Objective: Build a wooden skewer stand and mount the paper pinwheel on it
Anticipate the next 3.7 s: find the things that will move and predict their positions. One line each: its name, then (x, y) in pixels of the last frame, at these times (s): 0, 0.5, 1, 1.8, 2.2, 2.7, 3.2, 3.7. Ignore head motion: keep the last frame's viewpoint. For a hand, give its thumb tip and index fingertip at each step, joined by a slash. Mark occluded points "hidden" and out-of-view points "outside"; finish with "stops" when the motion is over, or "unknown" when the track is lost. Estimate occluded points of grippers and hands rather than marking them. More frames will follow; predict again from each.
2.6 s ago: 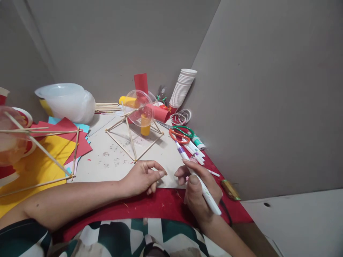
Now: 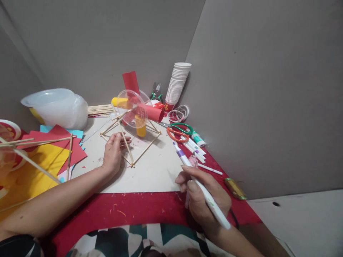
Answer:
white marker with purple band: (201, 187) (200, 185) (197, 184) (218, 137) (232, 105) (160, 114) (169, 95) (188, 133)
skewer stand with red and yellow pinwheel: (132, 122) (132, 122) (131, 124) (126, 123) (126, 122) (124, 123) (125, 120) (125, 120)
left hand: (122, 132)/(124, 136) (130, 135)/(130, 137) (133, 138)/(133, 138) (126, 132)/(129, 137) (126, 133)/(128, 137) (123, 133)/(127, 137) (125, 133)/(125, 133) (120, 126)/(104, 116)

